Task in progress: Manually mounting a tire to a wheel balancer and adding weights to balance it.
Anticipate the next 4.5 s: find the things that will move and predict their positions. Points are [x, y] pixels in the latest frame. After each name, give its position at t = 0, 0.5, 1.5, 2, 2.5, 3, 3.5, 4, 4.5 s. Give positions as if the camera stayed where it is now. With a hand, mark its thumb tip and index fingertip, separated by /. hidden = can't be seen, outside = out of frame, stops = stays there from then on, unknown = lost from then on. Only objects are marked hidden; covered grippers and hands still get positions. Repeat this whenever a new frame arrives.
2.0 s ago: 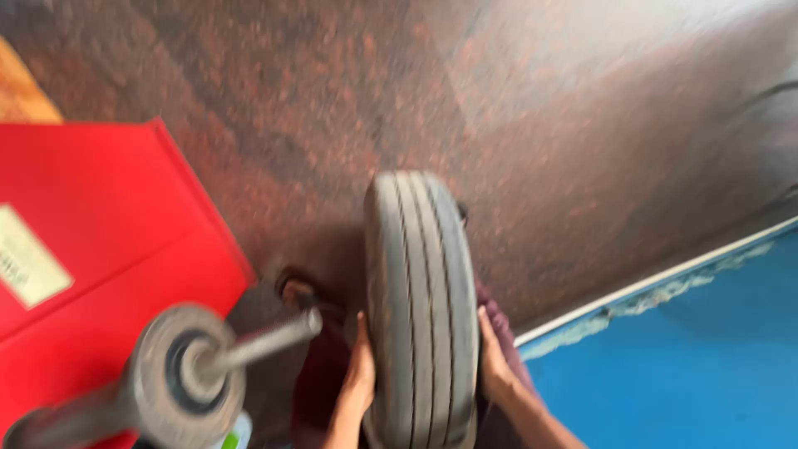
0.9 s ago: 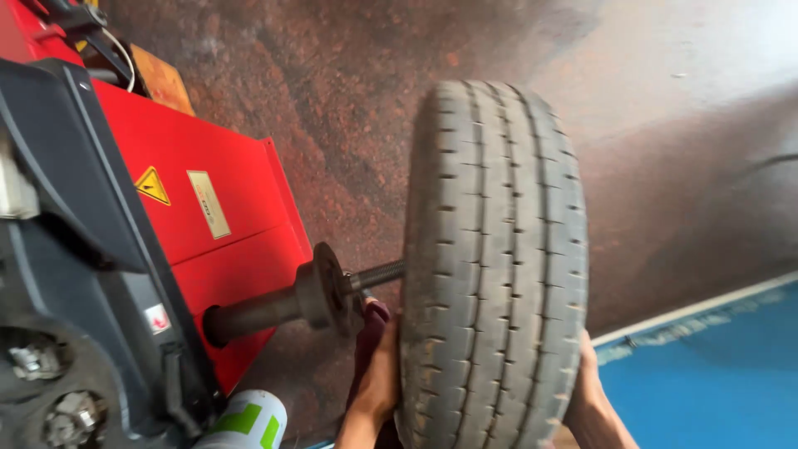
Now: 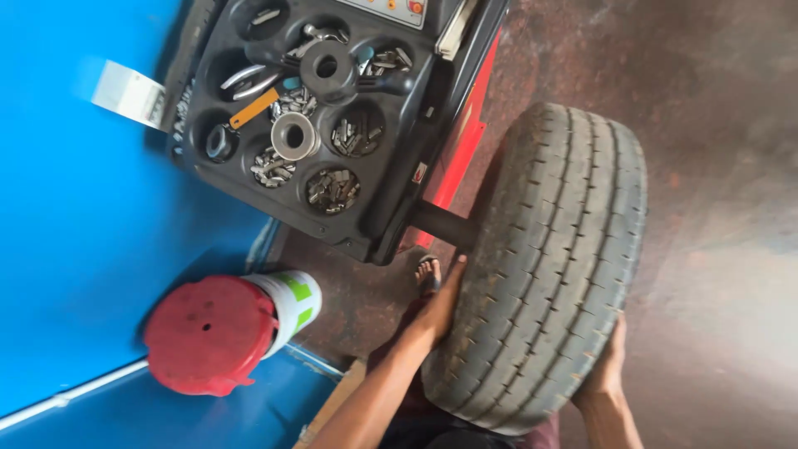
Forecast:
car tire on silver steel rim: [539, 268] [536, 256] [586, 255] [607, 272] [610, 266] [572, 261] [543, 271] [536, 251] [526, 258]
metal centering cone: [293, 136] [293, 136] [653, 336] [610, 320] [595, 309] [584, 302] [571, 295] [557, 288] [557, 288]
black wing nut with two handles: [328, 69] [328, 69] [328, 69] [328, 69] [328, 69] [328, 69] [355, 99] [651, 313] [577, 308]
left hand: [459, 259]/[494, 269] [457, 242]/[477, 250] [585, 274]/[539, 181] [577, 284]/[548, 195] [584, 281]/[549, 197] [567, 269]/[521, 187] [526, 272]/[504, 193] [487, 222]/[448, 209] [468, 224]/[446, 214]
right hand: [622, 313]/[576, 298] [331, 201]/[331, 139] [684, 338]/[685, 326] [637, 327]/[638, 316] [623, 318]/[627, 304] [623, 271]/[626, 256] [406, 137]/[402, 74] [647, 353]/[673, 338] [570, 338]/[574, 335]

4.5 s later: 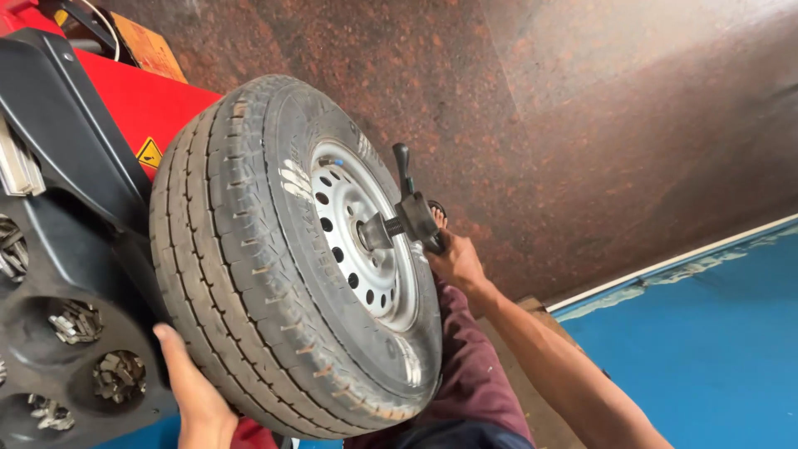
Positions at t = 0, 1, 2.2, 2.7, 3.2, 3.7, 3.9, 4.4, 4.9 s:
car tire on silver steel rim: [297, 256] [291, 271] [311, 262] [291, 243] [291, 231] [297, 225] [302, 229] [290, 229] [275, 229]
black wing nut with two handles: [416, 217] [385, 246] [397, 242] [401, 240] [407, 237] [413, 229] [431, 237] [423, 240] [417, 229]
left hand: [174, 319]/[190, 305] [163, 311]/[218, 272] [312, 358]/[199, 336] [298, 336]/[200, 309] [306, 335]/[204, 303] [310, 328]/[214, 295] [306, 336]/[212, 304] [296, 329]/[208, 296] [297, 342]/[206, 301]
right hand: [427, 249]/[431, 240] [360, 278]/[337, 283] [388, 208]/[406, 198] [409, 263]/[426, 254] [431, 272]/[443, 272] [440, 266]/[452, 262] [417, 166]/[410, 162] [402, 175]/[420, 185] [401, 165]/[419, 171]

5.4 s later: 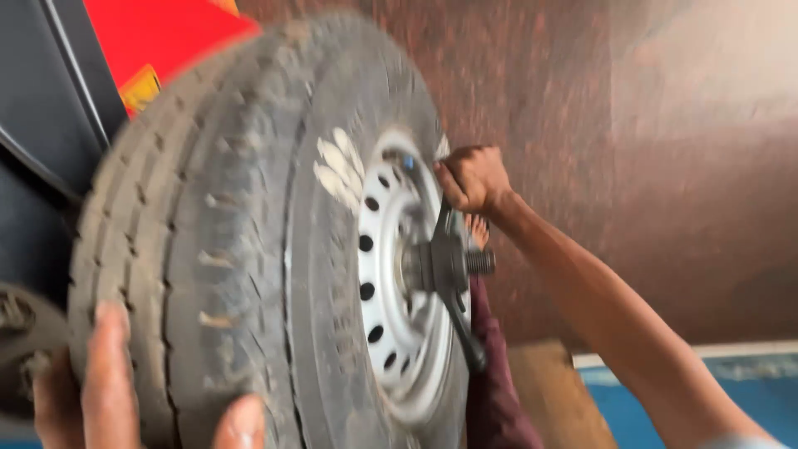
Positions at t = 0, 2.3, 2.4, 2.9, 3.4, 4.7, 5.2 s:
car tire on silver steel rim: [272, 243] [282, 232] [293, 245] [269, 251] [252, 246] [248, 258] [212, 251]
black wing nut with two handles: [441, 264] [434, 255] [441, 268] [426, 267] [423, 257] [418, 270] [416, 262]
left hand: [249, 393]/[110, 321] [766, 300]/[568, 245] [492, 338]/[341, 278] [252, 375]/[128, 319] [267, 375]/[130, 312] [157, 333]/[70, 352] [242, 374]/[99, 318]
right hand: [453, 187]/[463, 192] [463, 303]/[470, 306] [450, 219]/[466, 225] [445, 244]/[458, 246] [457, 313]/[459, 308] [440, 317]/[452, 327] [444, 287]/[448, 275]

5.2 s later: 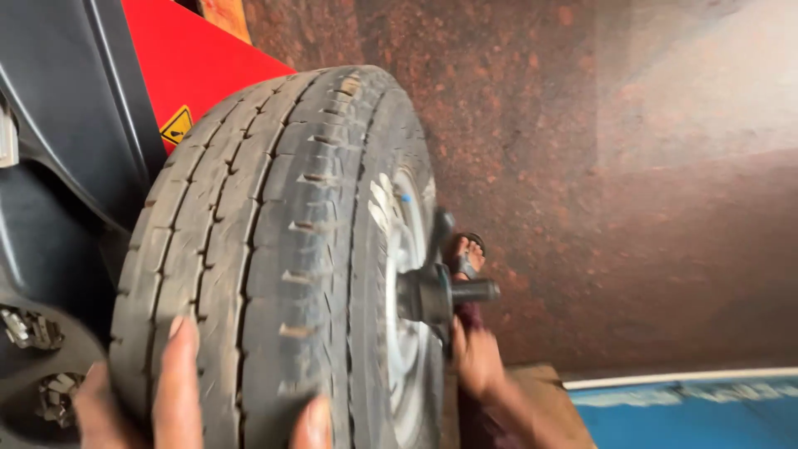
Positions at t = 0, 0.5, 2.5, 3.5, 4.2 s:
car tire on silver steel rim: [277, 272] [276, 283] [336, 357] [289, 273] [233, 272]
black wing nut with two handles: [429, 293] [432, 312] [418, 291] [409, 263] [400, 279]
left hand: [296, 390]/[178, 327] [324, 408]/[203, 331] outside/[152, 430] [329, 349]/[204, 254] [343, 410]/[201, 293]
right hand: [455, 319]/[459, 308] [444, 263]/[441, 263] [426, 176]/[425, 199] [413, 140]/[414, 174] [410, 137]/[414, 171]

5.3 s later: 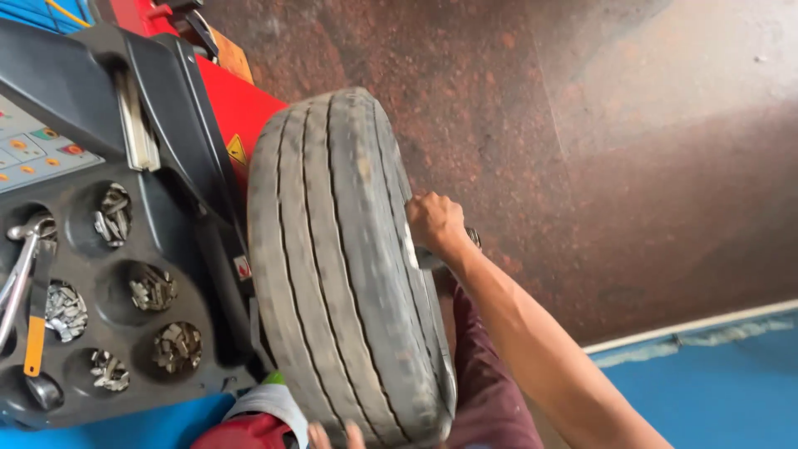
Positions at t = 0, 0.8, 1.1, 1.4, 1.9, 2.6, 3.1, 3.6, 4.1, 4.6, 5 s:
car tire on silver steel rim: [349, 268] [365, 263] [347, 240] [351, 268] [161, 438] [104, 379] [66, 409] [62, 433] outside outside outside
black wing nut with two handles: [428, 253] [416, 232] [417, 226] [447, 240] hidden hidden hidden hidden hidden hidden hidden
wheel weight pliers: [21, 268] [21, 268] [21, 268] [21, 268] [21, 268] [11, 259] [8, 385] outside outside outside outside
left hand: [405, 416]/[350, 420] [437, 353]/[393, 284] [442, 382]/[422, 353] [440, 407]/[419, 369] [36, 446]/[3, 423] outside outside outside outside outside unknown
right hand: [411, 207]/[416, 215] [428, 250]/[436, 275] [423, 247]/[433, 261] [436, 254]/[446, 247] [502, 319]/[508, 315] [236, 353]/[235, 329] [222, 356]/[226, 333] [215, 304]/[253, 261] [175, 338]/[196, 294] [83, 299]/[113, 228] unknown

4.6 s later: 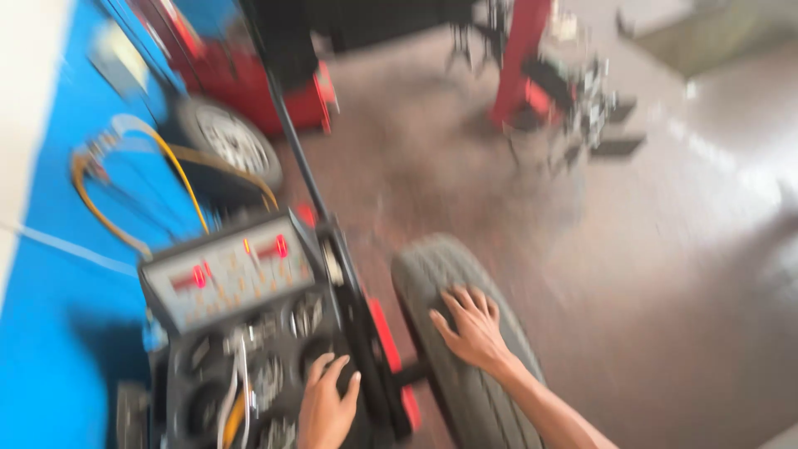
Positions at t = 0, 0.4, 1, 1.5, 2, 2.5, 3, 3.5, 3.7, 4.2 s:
car tire on silver steel rim: [464, 343] [337, 393] [337, 393] [337, 393] [337, 393] [337, 393] [337, 393] [337, 393] [337, 393] hidden
dark gray balancer hood: [362, 22] [362, 22] outside [520, 338] outside outside outside [554, 447] [536, 414] [525, 385]
left hand: [354, 374]/[342, 357] [328, 70]/outside outside [313, 285]/[344, 205] outside/[371, 375] outside outside outside outside outside
right hand: [435, 315]/[447, 284] [465, 50]/outside outside outside outside outside outside outside outside outside

